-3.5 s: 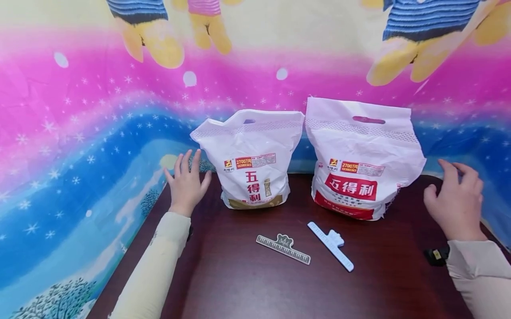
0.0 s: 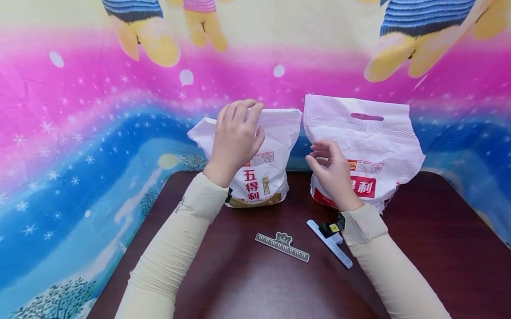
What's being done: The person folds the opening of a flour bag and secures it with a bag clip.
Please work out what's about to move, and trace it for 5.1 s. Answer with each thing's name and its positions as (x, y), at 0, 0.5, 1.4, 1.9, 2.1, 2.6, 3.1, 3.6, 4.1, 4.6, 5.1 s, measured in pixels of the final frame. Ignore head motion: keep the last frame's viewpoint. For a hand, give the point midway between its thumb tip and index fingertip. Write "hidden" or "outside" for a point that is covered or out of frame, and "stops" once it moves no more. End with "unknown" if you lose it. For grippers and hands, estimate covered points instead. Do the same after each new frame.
left hand: (264, 115) (265, 110) (264, 109) (255, 112) (254, 113) (254, 113) (254, 116) (254, 117) (254, 117) (254, 115) (258, 117)
right hand: (314, 149) (303, 141) (296, 138) (296, 139) (297, 140) (298, 139) (300, 134) (291, 120) (280, 130) (278, 135) (278, 135)

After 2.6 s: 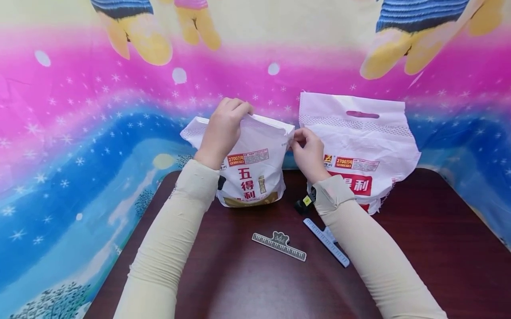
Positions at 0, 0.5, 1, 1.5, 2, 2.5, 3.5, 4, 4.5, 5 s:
left hand: (248, 112) (248, 115) (249, 116) (248, 116) (248, 114) (253, 117) (268, 125) stops
right hand: (293, 137) (296, 133) (286, 119) (275, 129) (273, 134) (273, 135) (275, 135) (271, 128) (273, 130) (284, 136)

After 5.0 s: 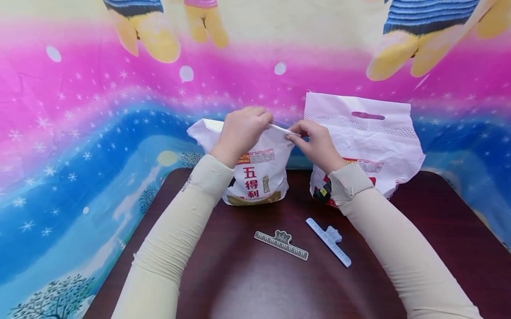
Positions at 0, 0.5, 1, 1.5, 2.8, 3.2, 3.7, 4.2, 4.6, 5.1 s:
left hand: (272, 124) (266, 120) (261, 119) (258, 119) (256, 116) stops
right hand: (289, 135) (290, 136) (291, 136) (290, 135) (290, 135) (290, 134) (292, 135) (296, 133) (300, 134) (300, 143)

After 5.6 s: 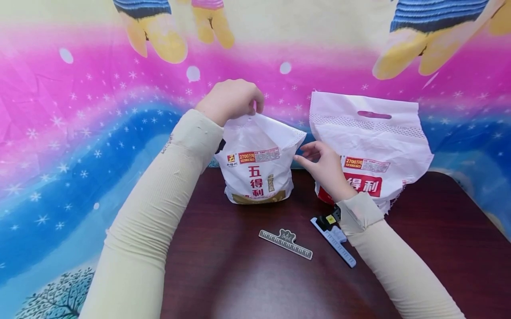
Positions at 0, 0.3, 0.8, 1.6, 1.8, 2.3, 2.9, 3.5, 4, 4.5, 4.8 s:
right hand: (301, 153) (298, 158) (293, 174) (287, 195) (286, 200) (284, 210) (284, 221) (283, 230) (284, 234) (286, 234) (288, 235)

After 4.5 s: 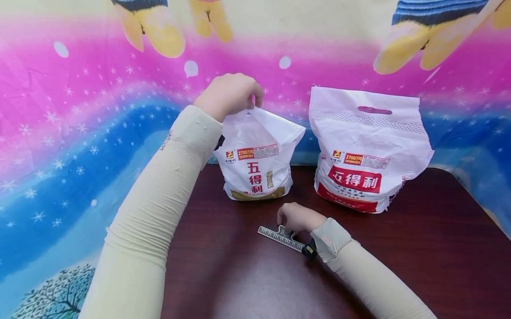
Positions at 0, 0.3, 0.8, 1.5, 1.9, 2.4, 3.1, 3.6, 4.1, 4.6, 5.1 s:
gray metal bag clip: (285, 238) (285, 238) (284, 238) (285, 236) (284, 237) (285, 236) (283, 235) (287, 231) (287, 225) (286, 221) (285, 214)
right hand: (285, 231) (287, 232) (285, 233) (284, 231) (283, 231) (283, 232) (281, 231) (284, 228) (284, 221) (284, 216) (282, 208)

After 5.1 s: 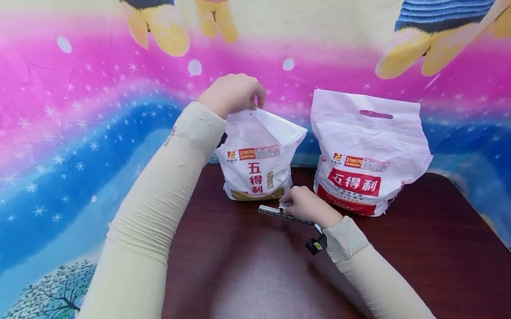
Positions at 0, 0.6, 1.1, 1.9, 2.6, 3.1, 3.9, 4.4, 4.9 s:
gray metal bag clip: (286, 214) (284, 206) (283, 202) (282, 190) (281, 180) (281, 176) (284, 170) (286, 165) (285, 162)
right hand: (283, 209) (284, 202) (285, 199) (287, 186) (287, 178) (287, 176) (291, 170) (293, 167) (294, 163)

